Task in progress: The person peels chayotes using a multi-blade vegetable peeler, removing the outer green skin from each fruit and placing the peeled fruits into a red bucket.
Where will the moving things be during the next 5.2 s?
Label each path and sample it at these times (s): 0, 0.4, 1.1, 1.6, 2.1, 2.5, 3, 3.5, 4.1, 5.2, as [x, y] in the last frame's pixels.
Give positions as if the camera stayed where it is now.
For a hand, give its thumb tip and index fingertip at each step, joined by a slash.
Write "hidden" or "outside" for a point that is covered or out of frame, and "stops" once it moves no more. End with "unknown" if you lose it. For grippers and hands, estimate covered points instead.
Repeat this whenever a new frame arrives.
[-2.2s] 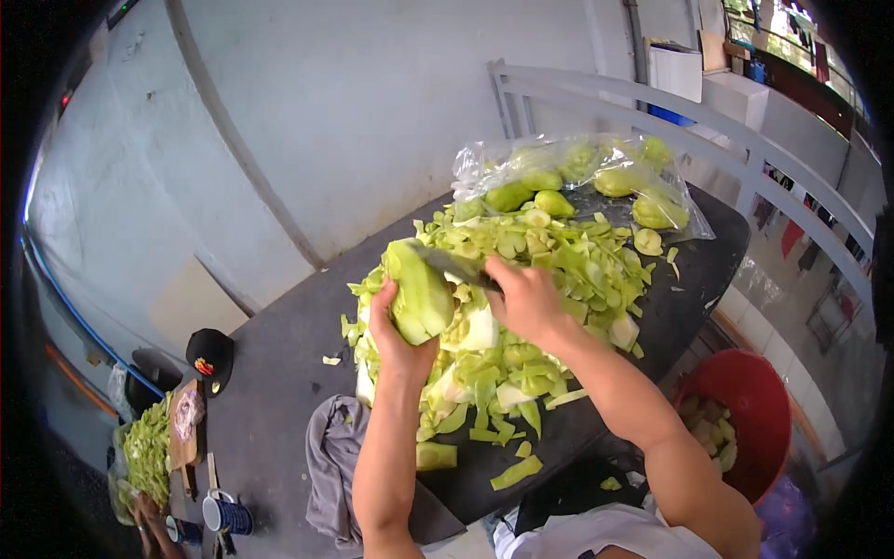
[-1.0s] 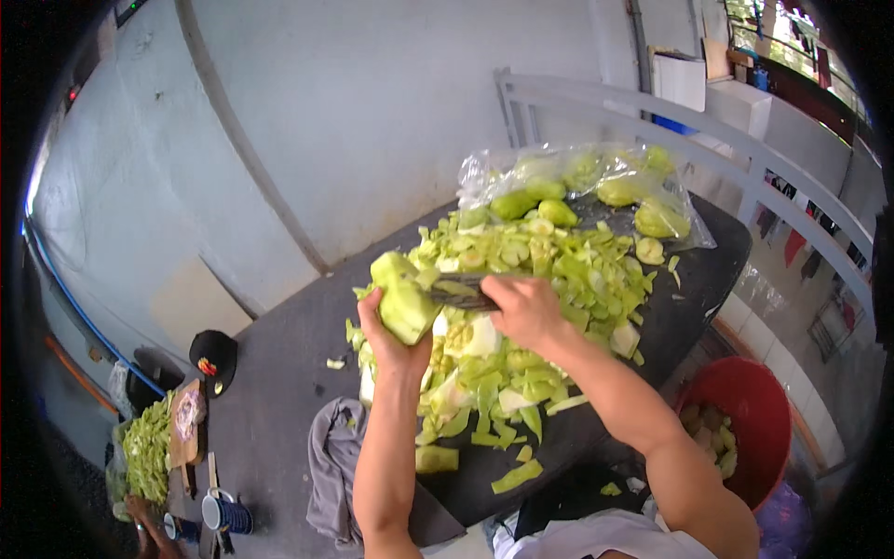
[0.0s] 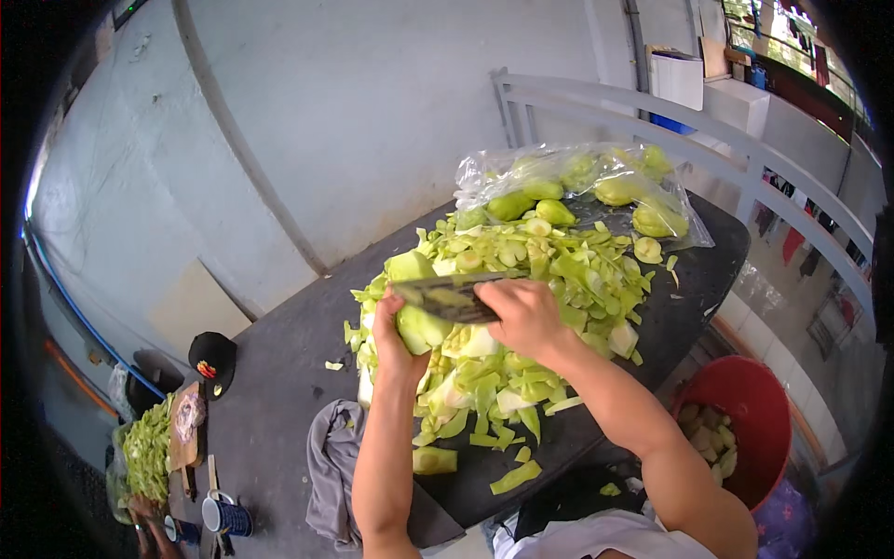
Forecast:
pale green partly peeled chayote: [418, 303] [411, 302] [385, 304] [403, 304] [422, 309] [402, 300] [383, 303] [399, 304] [399, 304] [406, 309]
dark patterned cleaver-like peeling blade: [447, 298] [447, 286] [442, 310] [446, 291] [446, 280] [440, 325] [449, 304] [449, 305] [445, 314] [469, 273]
left hand: [391, 295]/[413, 277] [380, 295]/[409, 269] [352, 300]/[383, 274] [366, 296]/[400, 269] [383, 296]/[418, 272] [368, 299]/[402, 274] [347, 300]/[380, 271] [357, 296]/[399, 268] [368, 292]/[400, 272] [373, 291]/[408, 278]
right hand: [492, 306]/[487, 294] [491, 305]/[491, 292] [484, 319]/[480, 311] [492, 307]/[490, 298] [491, 303]/[489, 292] [474, 322]/[473, 308] [486, 319]/[480, 301] [486, 313]/[483, 303] [479, 320]/[482, 307] [505, 296]/[506, 285]

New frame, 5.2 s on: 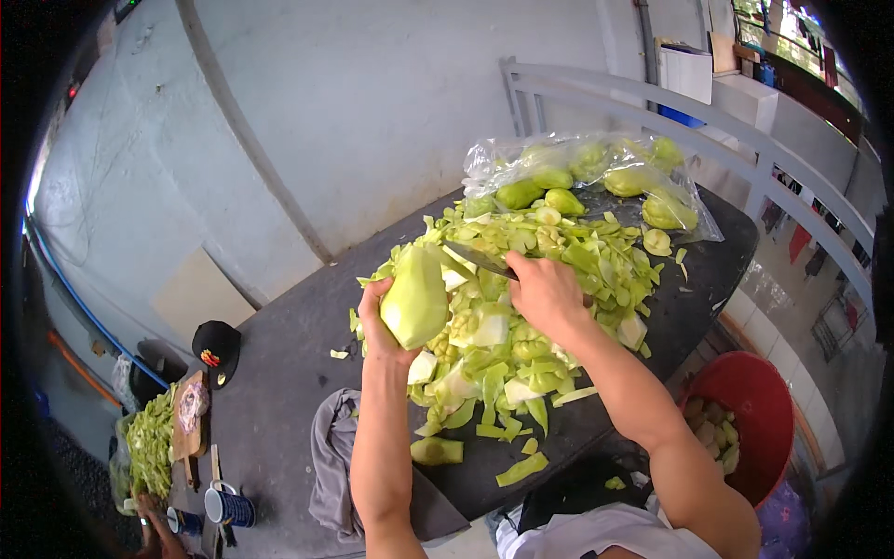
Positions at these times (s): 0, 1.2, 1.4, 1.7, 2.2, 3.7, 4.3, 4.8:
pale green partly peeled chayote: [415, 296] [414, 287] [416, 291] [434, 291] [437, 294] [422, 289] [425, 295] [416, 282]
dark patterned cleaver-like peeling blade: [479, 260] [459, 269] [460, 282] [477, 259] [479, 252] [451, 317] [478, 253] [448, 320]
left hand: [382, 278]/[417, 265] [383, 274]/[412, 257] [384, 276]/[414, 257] [405, 281]/[440, 262] [403, 286]/[442, 259] [393, 283]/[433, 257] [391, 282]/[433, 256] [377, 268]/[418, 257]
right hand: [515, 284]/[517, 273] [501, 295]/[497, 282] [502, 297]/[499, 284] [506, 286]/[508, 276] [508, 279]/[507, 270] [495, 315]/[498, 302] [513, 278]/[512, 268] [487, 314]/[482, 302]

